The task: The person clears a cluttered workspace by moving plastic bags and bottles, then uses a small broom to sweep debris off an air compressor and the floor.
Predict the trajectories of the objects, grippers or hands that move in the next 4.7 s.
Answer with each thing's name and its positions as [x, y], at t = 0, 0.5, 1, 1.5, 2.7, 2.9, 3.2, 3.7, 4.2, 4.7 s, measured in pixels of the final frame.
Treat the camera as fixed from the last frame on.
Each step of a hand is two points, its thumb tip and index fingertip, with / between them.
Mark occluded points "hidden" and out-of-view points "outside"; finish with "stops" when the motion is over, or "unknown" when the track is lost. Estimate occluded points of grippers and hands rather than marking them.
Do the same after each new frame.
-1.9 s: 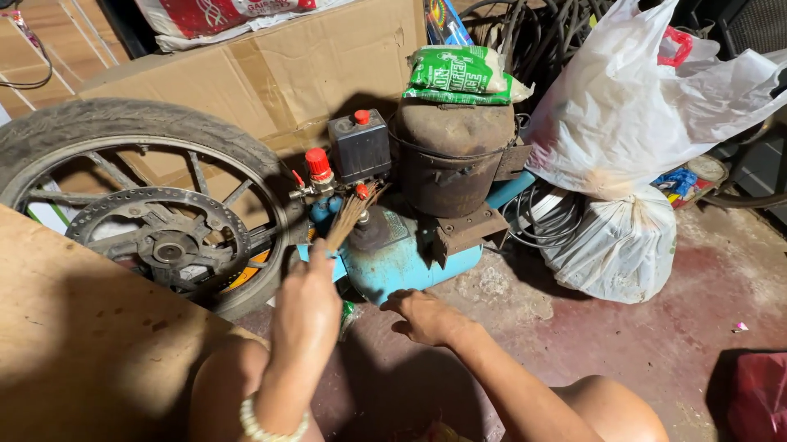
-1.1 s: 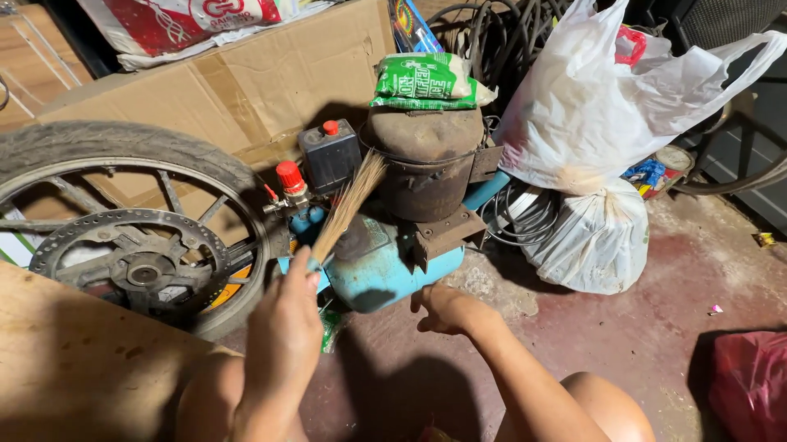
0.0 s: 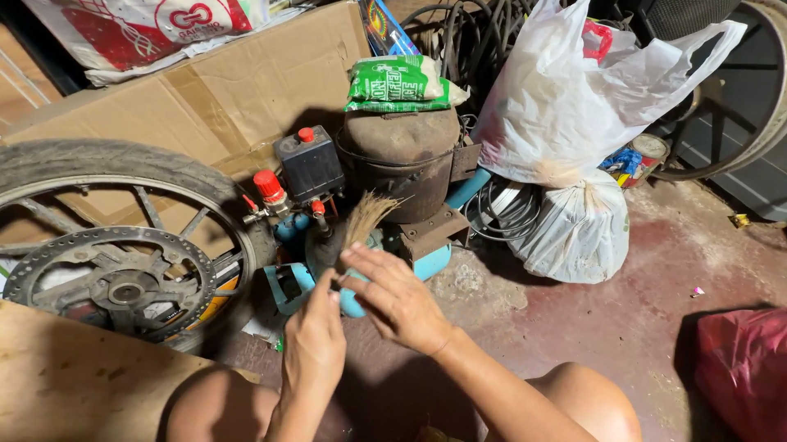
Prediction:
small straw hand broom: [355, 233] [397, 267] [410, 253] [439, 252] [442, 276] [442, 275] [440, 277] [450, 278] [460, 279] [419, 278]
left hand: [332, 299]/[329, 272] [354, 321]/[353, 323] [356, 296]/[357, 296] [398, 299]/[399, 294] [438, 339]/[445, 349] [444, 335]/[448, 345] [446, 328]/[455, 338] [443, 331]/[458, 329] [454, 322]/[468, 324] [440, 322]/[451, 325]
right hand: [359, 302]/[345, 283] [350, 308]/[344, 287] [362, 296]/[358, 275] [380, 284]/[377, 258] [376, 308]/[377, 285] [376, 310]/[378, 287] [380, 312]/[379, 290] [392, 308]/[394, 289] [399, 317]/[393, 292] [396, 323]/[393, 294]

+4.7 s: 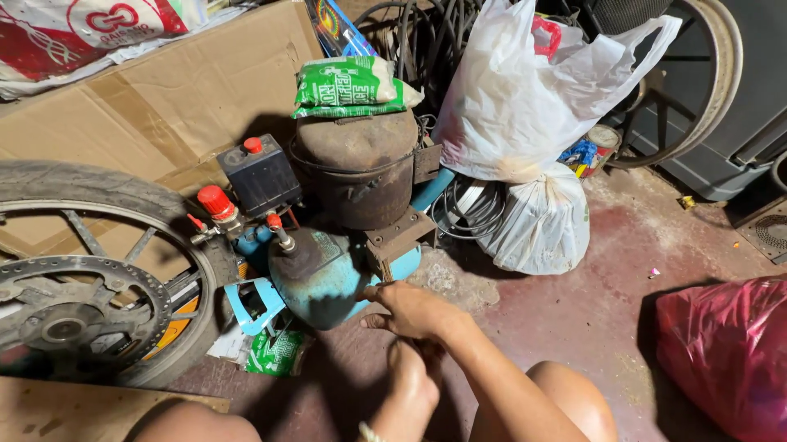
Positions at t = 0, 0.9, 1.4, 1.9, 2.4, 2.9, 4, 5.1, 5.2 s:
small straw hand broom: [387, 275] [395, 278] [334, 348] [356, 344] [360, 303] [361, 293] hidden [409, 277] [389, 274]
left hand: [412, 319]/[423, 321] [399, 333]/[407, 344] [376, 382]/[385, 383] [354, 372]/[351, 377] [349, 333]/[345, 335] [360, 313]/[357, 316] [400, 326]/[401, 330] [380, 324]/[382, 331] [372, 331]/[388, 340]
right hand: [364, 327]/[359, 296] [369, 329]/[363, 299] [367, 331]/[355, 302] [362, 337]/[355, 306] [365, 343]/[348, 316] [366, 338]/[354, 311] [363, 334]/[351, 301] stops

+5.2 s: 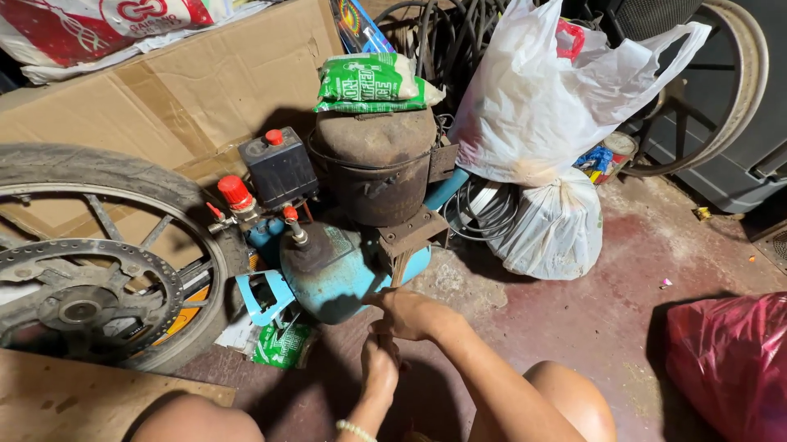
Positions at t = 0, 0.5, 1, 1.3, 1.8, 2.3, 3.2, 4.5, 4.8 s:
small straw hand broom: [397, 277] [397, 282] [402, 280] [401, 279] [393, 273] hidden hidden [410, 259] [435, 261]
left hand: [378, 334]/[394, 344] [423, 344]/[439, 360] [420, 337]/[431, 355] [424, 338]/[435, 356] [412, 344]/[432, 347] [444, 313]/[450, 326] [434, 315]/[448, 324] [422, 312]/[431, 323] [430, 314]/[439, 325]
right hand: [375, 333]/[360, 300] [371, 335]/[360, 304] [370, 335]/[357, 301] [369, 334]/[357, 302] [368, 326]/[358, 297] [383, 296]/[385, 272] [387, 299]/[384, 281] [384, 312]/[380, 288] [387, 308]/[386, 282]

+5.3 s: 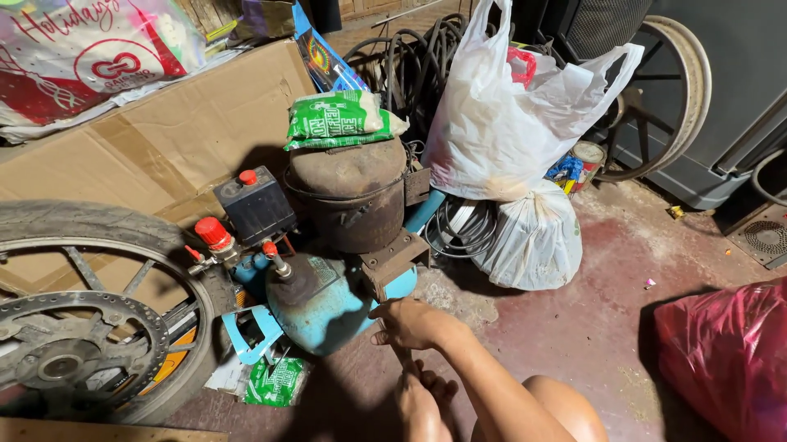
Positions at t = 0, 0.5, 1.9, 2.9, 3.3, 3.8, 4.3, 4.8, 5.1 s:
small straw hand broom: [396, 339] [403, 330] [333, 279] [259, 329] [274, 382] [311, 352] [316, 288] [369, 371] [408, 310]
left hand: [413, 361]/[425, 361] [419, 369]/[431, 368] [328, 299]/[332, 282] [260, 368]/[268, 379] [280, 421]/[281, 424] [307, 383]/[300, 373] [322, 311]/[321, 304] [359, 395]/[352, 390] [394, 350]/[393, 351]
right hand: [373, 345]/[369, 314] [397, 293]/[389, 279] [348, 312]/[333, 292] [345, 329]/[326, 317] [341, 340]/[322, 324] [333, 323]/[299, 301] [352, 320]/[320, 290] [360, 329]/[333, 316] [347, 328]/[331, 313]

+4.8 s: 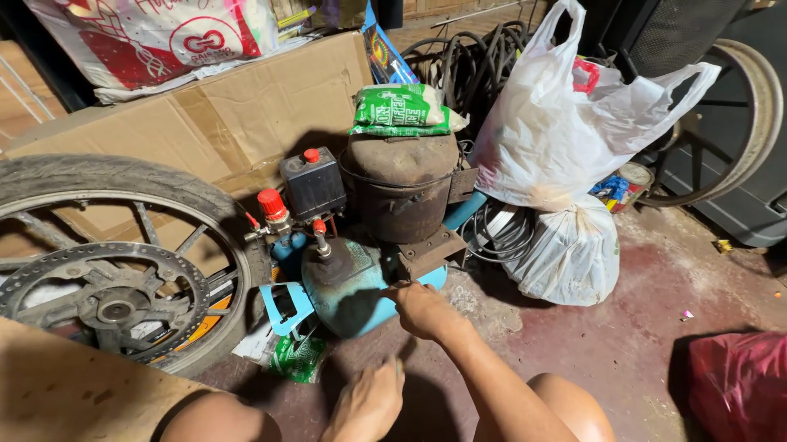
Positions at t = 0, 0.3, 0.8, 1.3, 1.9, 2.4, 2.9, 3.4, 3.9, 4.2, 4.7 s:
small straw hand broom: [407, 349] [449, 298] [451, 288] [426, 333] [416, 265] [395, 291] [484, 277] [458, 238] [421, 327] [340, 305] [280, 350]
left hand: [397, 369]/[388, 364] [432, 333]/[429, 336] [439, 336]/[434, 332] [449, 339]/[441, 335] [401, 308]/[390, 286] [371, 322]/[366, 292] [419, 314]/[418, 313] [428, 323]/[426, 324] [416, 358]/[410, 355] [344, 378]/[333, 368] [318, 402]/[314, 407]
right hand: [405, 307]/[380, 291] [393, 303]/[379, 287] [396, 300]/[385, 284] [410, 296]/[405, 279] [459, 254]/[453, 220] [434, 275]/[420, 246] [427, 270]/[419, 243] [423, 273]/[418, 246] [420, 289]/[420, 253] [415, 294]/[417, 256] [363, 349]/[341, 314]

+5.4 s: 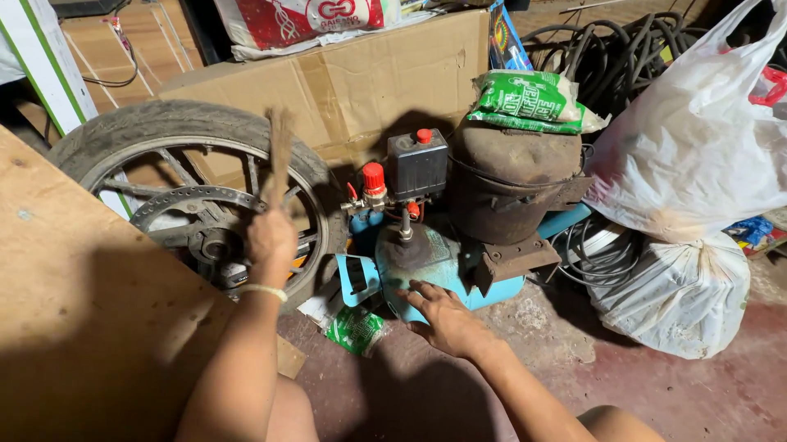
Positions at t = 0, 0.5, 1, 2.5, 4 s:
small straw hand broom: [279, 166] [315, 262] [344, 337] [364, 348] hidden
empty green plastic packet: [357, 330] [357, 330] [357, 330] [374, 370] [465, 362]
left hand: [290, 213]/[285, 219] [311, 330]/[309, 329] [324, 333]/[320, 335] [339, 356]/[339, 358] [313, 326]/[311, 327]
right hand: [408, 328]/[399, 292] [406, 323]/[400, 289] [413, 328]/[405, 299] [397, 370]/[399, 363] [394, 364]/[396, 353]

